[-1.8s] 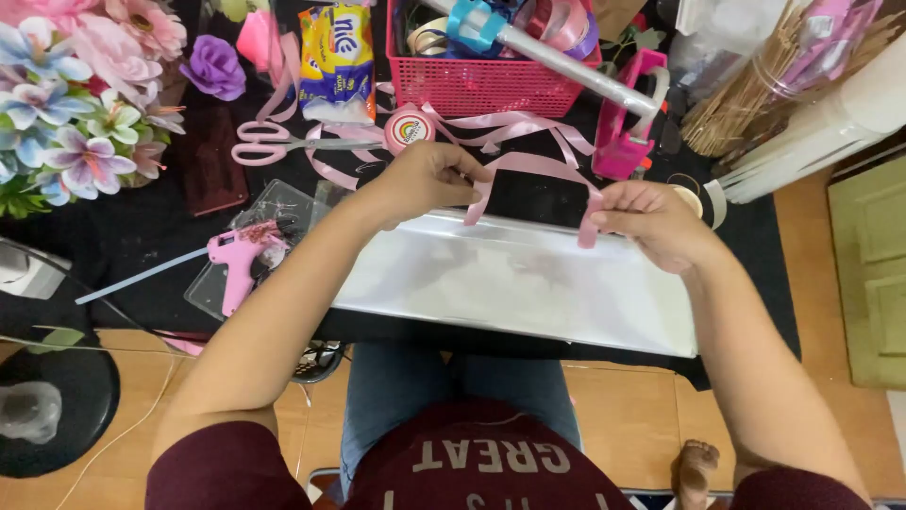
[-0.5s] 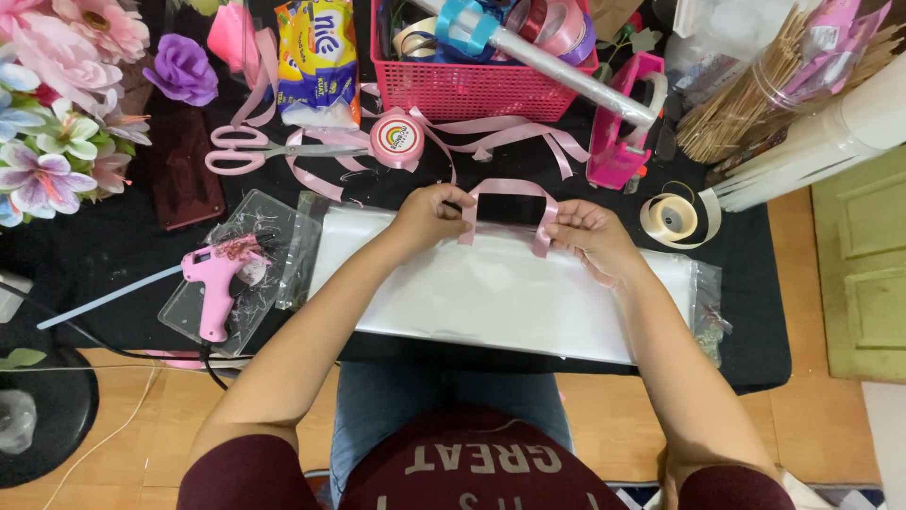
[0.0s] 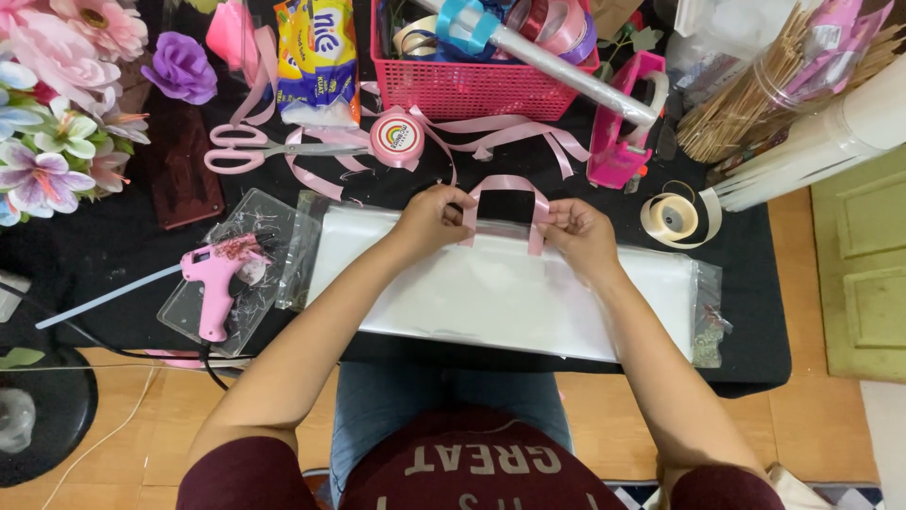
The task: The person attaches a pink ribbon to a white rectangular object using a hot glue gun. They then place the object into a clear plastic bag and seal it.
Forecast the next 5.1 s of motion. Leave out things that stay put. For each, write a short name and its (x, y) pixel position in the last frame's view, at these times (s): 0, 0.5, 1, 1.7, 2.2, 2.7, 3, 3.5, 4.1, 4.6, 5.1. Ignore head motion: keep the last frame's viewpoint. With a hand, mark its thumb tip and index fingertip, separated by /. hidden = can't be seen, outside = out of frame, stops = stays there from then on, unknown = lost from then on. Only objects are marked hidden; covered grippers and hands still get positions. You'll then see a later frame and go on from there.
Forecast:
pink ribbon handle: (507, 183) (503, 185) (503, 181) (505, 181) (505, 180) (505, 182) (505, 189) (507, 219) (509, 217) (506, 222) (505, 234)
left hand: (467, 233)/(470, 205) (468, 236)/(471, 203) (467, 230)/(468, 194) (492, 281)/(467, 232) (490, 278)/(469, 231) (433, 228)/(432, 218) (432, 228)/(436, 227) (430, 243)/(438, 234) (432, 243)/(435, 245) (375, 255)/(381, 248) (344, 259)/(347, 263)
right hand: (536, 228)/(542, 209) (539, 233)/(541, 210) (544, 234)/(555, 202) (516, 273)/(532, 244) (523, 273)/(535, 242) (577, 247)/(574, 234) (575, 246)/(572, 242) (574, 263)/(579, 255) (579, 267)/(580, 268) (600, 287)/(607, 283) (658, 299)/(654, 299)

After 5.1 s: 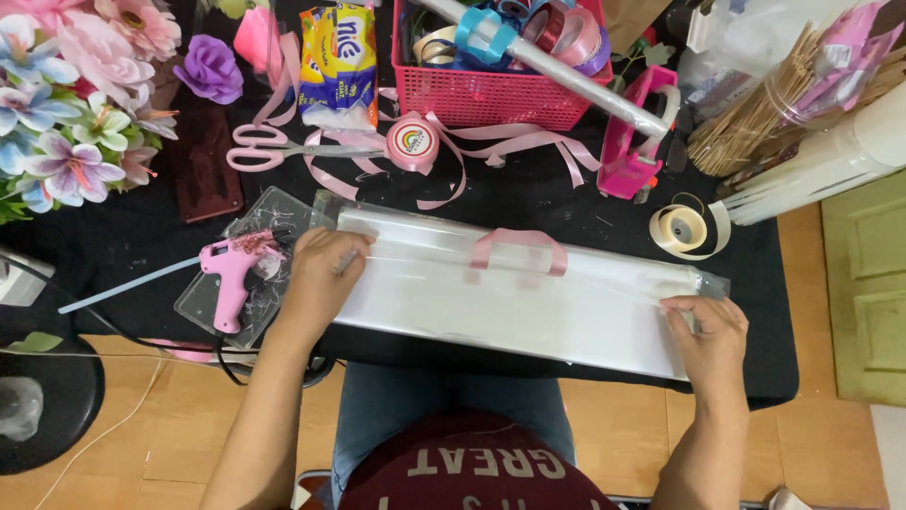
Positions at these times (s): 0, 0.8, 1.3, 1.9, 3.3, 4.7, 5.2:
pink ribbon handle: (520, 238) (501, 335) (520, 199) (506, 332) (516, 330) (498, 360) (485, 360)
left hand: (361, 256)/(364, 261) (383, 285)/(403, 272) (449, 250)/(468, 210) (433, 309)/(439, 305) (372, 249)/(370, 249) (486, 358)/(475, 302) (480, 362)/(468, 302)
right hand: (670, 308)/(667, 308) (691, 332)/(662, 328) (610, 285)/(620, 267) (627, 349)/(601, 343) (727, 316)/(737, 326) (589, 343)/(565, 323) (560, 343)/(534, 319)

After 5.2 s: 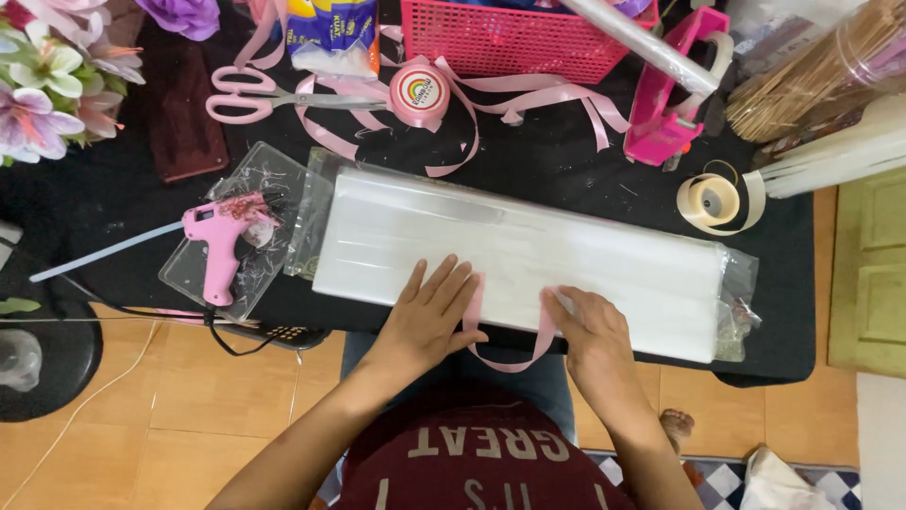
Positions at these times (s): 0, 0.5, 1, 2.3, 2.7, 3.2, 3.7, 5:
pink ribbon handle: (508, 366) (506, 393) (521, 348) (529, 417) (529, 417) (526, 385) (503, 391) (495, 355)
clear plastic bag: (517, 272) (522, 273) (521, 272) (518, 262) (526, 229) (529, 253) (545, 299) (564, 286)
white rectangular pack of plastic sheets: (520, 265) (520, 265) (520, 265) (521, 255) (533, 217) (534, 215) (536, 220) (541, 202)
left hand: (488, 340)/(477, 277) (498, 341)/(487, 278) (452, 303)/(477, 305) (441, 312)/(453, 286) (448, 268)/(461, 243) (438, 283)/(446, 276) (431, 284)/(431, 270) (418, 218)/(408, 171)
right hand: (573, 322)/(547, 297) (589, 322)/(568, 285) (602, 298)/(576, 277) (616, 348)/(623, 304) (627, 307)/(638, 264) (677, 303)/(667, 293) (723, 311)/(715, 321) (723, 230)/(754, 207)

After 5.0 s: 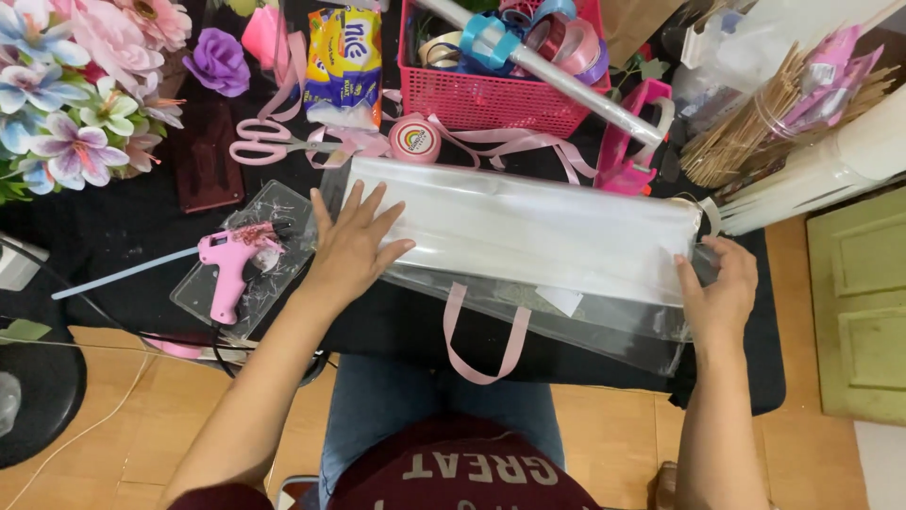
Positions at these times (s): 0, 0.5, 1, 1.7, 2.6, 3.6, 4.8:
pink ribbon strip: (527, 143) (527, 143) (477, 148) (525, 136) (451, 269) (417, 351) (383, 333)
left hand: (409, 245)/(401, 206) (409, 260)/(403, 237) (413, 271)/(408, 260) (412, 268)/(408, 256) (437, 252)/(438, 245) (375, 257)/(404, 245) (372, 290)/(384, 289)
right hand: (682, 259)/(706, 239) (584, 216)/(585, 207) (471, 154)/(477, 151) (532, 137)/(534, 135) (506, 299)/(497, 290) (447, 285)/(476, 236) (381, 293)/(390, 272)

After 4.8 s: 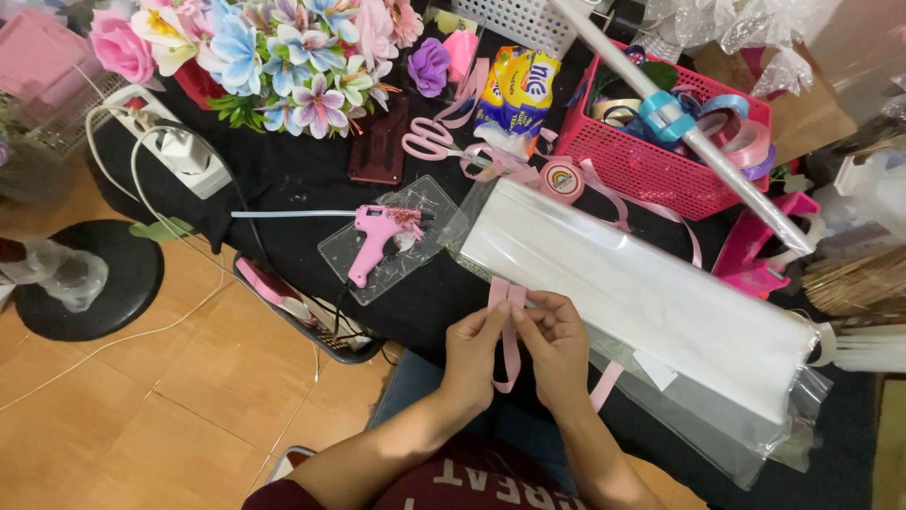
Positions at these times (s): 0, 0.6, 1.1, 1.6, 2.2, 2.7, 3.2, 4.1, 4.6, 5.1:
pink ribbon strip: (507, 347) (519, 350) (528, 353) (510, 347) (521, 334) (515, 333) (496, 331) (548, 261) (548, 274) (545, 280)
pink hot glue gun: (377, 234) (377, 234) (377, 234) (377, 234) (377, 234) (376, 217) (384, 262) (393, 255) (478, 244) (481, 246)
left hand: (503, 304)/(514, 307) (522, 306)/(533, 308) (518, 319)/(540, 330) (504, 316)/(512, 331) (384, 260)/(351, 259) (382, 253)/(358, 247) (391, 291)/(378, 294) (414, 283)/(406, 279) (479, 270)/(472, 254) (480, 271)/(471, 259)
right hand: (514, 310)/(527, 294) (522, 316)/(515, 327) (527, 318)/(518, 337) (505, 317)/(510, 349) (515, 308)/(510, 324) (510, 310)/(503, 332) (482, 316)/(493, 335) (533, 257)/(534, 267) (542, 267)/(541, 275) (544, 272)/(547, 288)

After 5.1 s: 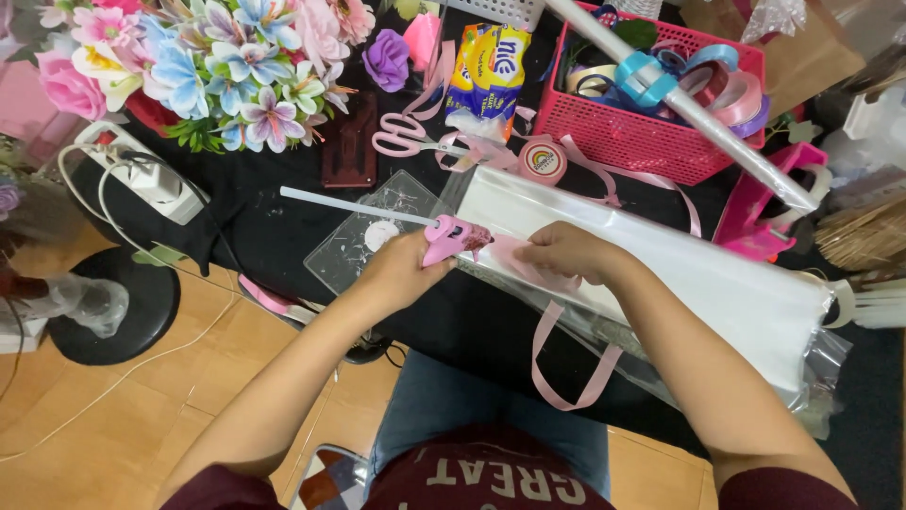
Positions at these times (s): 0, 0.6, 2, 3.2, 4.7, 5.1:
pink ribbon strip: (525, 265) (521, 264) (505, 249) stops
pink hot glue gun: (450, 239) (449, 242) (459, 235) (476, 223) (495, 217) (494, 215)
left hand: (451, 266)/(443, 254) (448, 272)/(441, 260) (458, 258)/(449, 244) (456, 241)/(443, 236) (472, 232)/(464, 227) (474, 232)/(465, 226)
right hand: (523, 257)/(529, 273) (518, 246)/(526, 251) (514, 263)/(516, 246) stops

